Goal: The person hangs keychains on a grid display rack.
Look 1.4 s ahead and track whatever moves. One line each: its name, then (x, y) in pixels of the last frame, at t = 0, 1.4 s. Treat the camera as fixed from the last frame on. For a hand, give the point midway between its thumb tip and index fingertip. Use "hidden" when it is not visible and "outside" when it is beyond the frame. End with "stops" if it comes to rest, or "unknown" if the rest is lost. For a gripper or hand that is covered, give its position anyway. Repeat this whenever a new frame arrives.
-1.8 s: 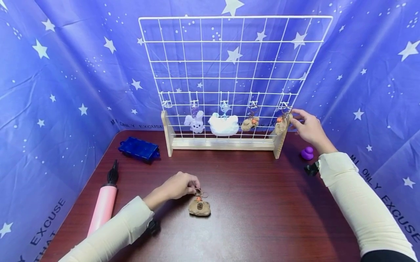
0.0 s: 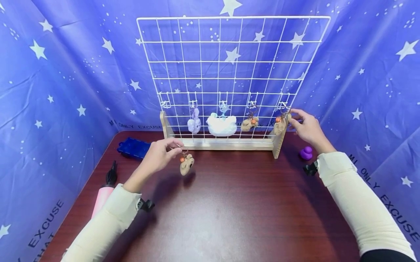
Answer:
brown plush capybara keychain: (187, 164) (169, 126)
left hand: (185, 149) (164, 106)

